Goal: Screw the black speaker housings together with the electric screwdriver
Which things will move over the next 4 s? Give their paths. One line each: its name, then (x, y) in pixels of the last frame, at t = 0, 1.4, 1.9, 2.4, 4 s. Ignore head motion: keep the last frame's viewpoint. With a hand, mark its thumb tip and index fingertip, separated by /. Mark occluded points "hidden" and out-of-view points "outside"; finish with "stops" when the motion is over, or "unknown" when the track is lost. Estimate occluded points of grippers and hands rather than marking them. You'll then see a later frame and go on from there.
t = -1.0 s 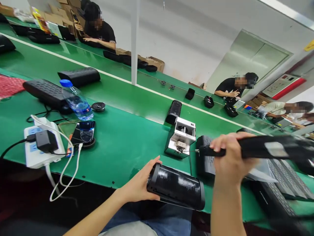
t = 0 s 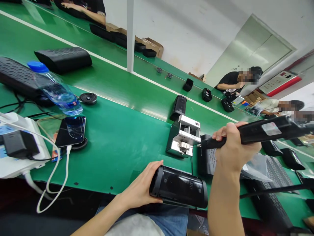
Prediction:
black speaker housing: (179, 187) (179, 187) (175, 184) (172, 182) (180, 186)
black electric screwdriver: (248, 133) (230, 151) (190, 143) (192, 144) (244, 152)
right hand: (226, 123)/(231, 129) (207, 138)/(219, 137) (171, 136)/(177, 139) (177, 136)/(178, 141) (226, 141)/(239, 138)

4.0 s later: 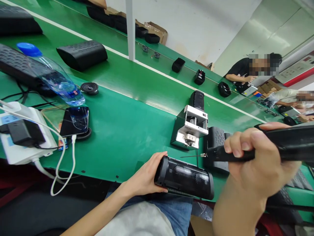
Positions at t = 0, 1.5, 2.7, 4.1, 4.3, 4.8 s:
black speaker housing: (184, 178) (179, 172) (183, 177) stops
black electric screwdriver: (267, 146) (228, 149) (282, 143) (273, 169) (274, 171) (310, 161)
left hand: (165, 193)/(168, 154) (171, 199)/(170, 153) (165, 190)/(168, 154) stops
right hand: (244, 132)/(262, 129) (205, 144)/(216, 139) (247, 130)/(262, 130) (236, 155)/(251, 159) (234, 154)/(248, 159) (268, 138)/(293, 143)

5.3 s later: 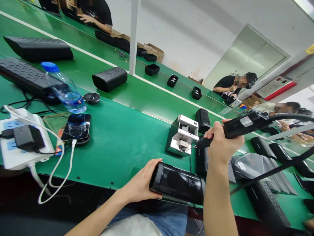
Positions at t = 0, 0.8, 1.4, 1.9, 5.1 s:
black electric screwdriver: (233, 128) (283, 172) (248, 166) (249, 170) (234, 159)
right hand: (214, 122)/(222, 124) (260, 155)/(274, 157) (233, 155)/(233, 160) (234, 157)/(236, 163) (241, 152)/(259, 152)

